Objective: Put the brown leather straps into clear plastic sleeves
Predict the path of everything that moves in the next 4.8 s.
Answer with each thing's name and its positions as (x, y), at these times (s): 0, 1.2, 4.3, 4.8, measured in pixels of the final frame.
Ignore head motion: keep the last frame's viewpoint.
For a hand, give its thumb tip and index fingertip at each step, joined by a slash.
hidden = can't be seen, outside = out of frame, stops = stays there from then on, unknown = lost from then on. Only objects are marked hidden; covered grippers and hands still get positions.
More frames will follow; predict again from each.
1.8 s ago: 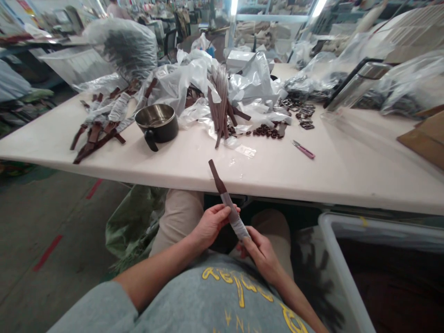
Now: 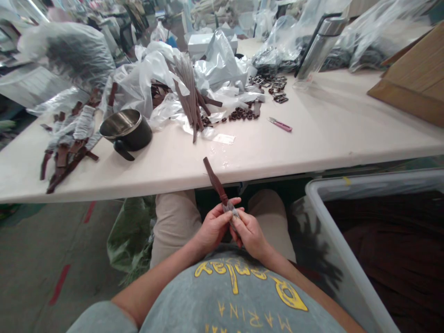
left hand: (234, 213)/(238, 203) (218, 202)/(220, 199) (108, 146)/(108, 145) (107, 153)/(109, 153)
right hand: (231, 214)/(233, 229) (223, 220)/(224, 230) unknown

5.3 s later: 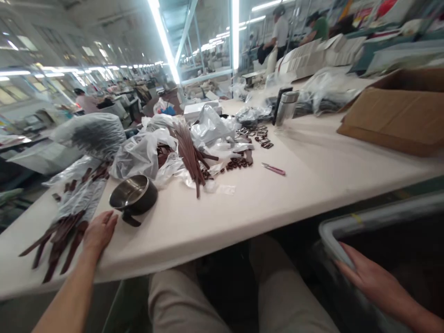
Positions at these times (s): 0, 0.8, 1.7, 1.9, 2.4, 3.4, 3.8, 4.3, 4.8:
brown leather strap: hidden hidden (211, 173) (211, 171) (212, 168) (275, 263) (350, 322) (342, 311) (340, 290)
left hand: (116, 215)/(116, 215) (202, 208)/(190, 195) (221, 212)/(222, 214) (218, 190)/(223, 189) (218, 183)/(221, 183) (268, 302)/(285, 301) (235, 268)/(248, 235) (247, 272)/(242, 258) (255, 276)/(251, 258)

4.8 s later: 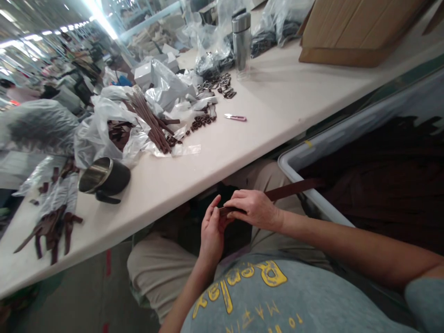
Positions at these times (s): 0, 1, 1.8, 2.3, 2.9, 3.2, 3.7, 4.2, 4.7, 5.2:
brown leather strap: (274, 194) (282, 183) (292, 166) (295, 171) (302, 170) (294, 177) (293, 181) (288, 182) (286, 183) (283, 183)
small brown leather loop: hidden hidden hidden (207, 118) (208, 147) (222, 185) (221, 188) (236, 197) (234, 200) (236, 200)
left hand: (218, 207)/(219, 198) (230, 209)/(234, 203) (223, 147)/(224, 145) (206, 123)/(208, 124) (209, 145)/(207, 148) (220, 185)/(216, 182) (221, 188)/(219, 188) (234, 199)/(232, 194) (233, 205)/(227, 196) (234, 205)/(232, 203)
right hand: (227, 212)/(225, 207) (239, 204)/(241, 204) (245, 181)/(248, 186) (245, 186)/(247, 189) (248, 178)/(248, 182) (246, 182)/(245, 187) (242, 189)/(242, 193) (239, 196)/(241, 200) (237, 202)/(238, 203) (235, 208)/(233, 199)

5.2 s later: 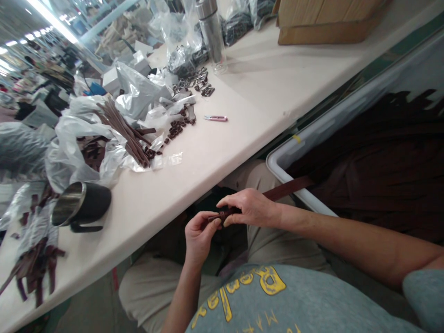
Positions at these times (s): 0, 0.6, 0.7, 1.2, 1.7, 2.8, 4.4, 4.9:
brown leather strap: (269, 194) (261, 194) (261, 195) (263, 196) (270, 197) (270, 202) (273, 190) (257, 233)
left hand: (220, 220)/(218, 218) (207, 229)/(205, 226) (206, 231)/(203, 228) (196, 232)/(193, 227) (208, 225)/(204, 217) (221, 227)/(218, 218) (243, 234)/(246, 226) (251, 245)/(256, 236)
right hand: (222, 223)/(220, 213) (223, 227)/(221, 223) (224, 229)/(220, 224) (223, 224)/(223, 222) (224, 221)/(221, 215) (225, 225)/(232, 219) unknown

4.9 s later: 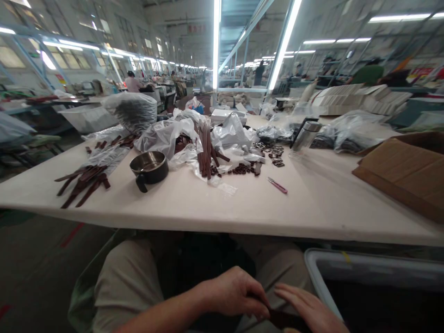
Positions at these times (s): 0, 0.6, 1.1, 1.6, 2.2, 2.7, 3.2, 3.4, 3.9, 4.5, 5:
brown leather strap: (281, 318) (279, 284) (256, 269) (241, 277) (236, 265) (243, 288) (245, 291) (261, 295) outside outside (284, 332)
clear plastic sleeve: hidden (229, 189) (204, 206) (202, 223) (207, 237) (209, 237) (207, 239) (205, 227) (205, 219) (206, 222) (208, 223)
left hand: (271, 325)/(275, 321) (230, 193)/(229, 197) (203, 230)/(208, 230) (201, 252)/(207, 252) (210, 251)/(211, 255) (205, 242)/(221, 258) (212, 260)/(216, 262) (213, 257)/(215, 260) (216, 243)/(217, 250) (214, 245)/(216, 251) (216, 247)/(219, 252)

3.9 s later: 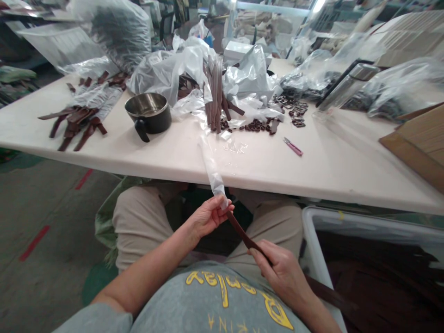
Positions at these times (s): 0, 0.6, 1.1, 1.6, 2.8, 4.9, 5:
brown leather strap: (274, 265) (276, 263) (279, 261) (276, 266) (226, 230) (288, 225) (291, 223)
clear plastic sleeve: (213, 173) (214, 176) (216, 177) (213, 175) (196, 182) (310, 234) (315, 229)
left hand: (223, 195)/(223, 201) (221, 196)/(223, 201) (222, 198)/(225, 202) (221, 195)/(223, 199) (210, 204)/(212, 203) (215, 192)/(213, 191) (227, 204)/(225, 201)
right hand: (253, 250)/(252, 261) (251, 244)/(248, 251) (250, 237)/(248, 247) (250, 248)/(249, 257) (231, 248)/(230, 253) unknown

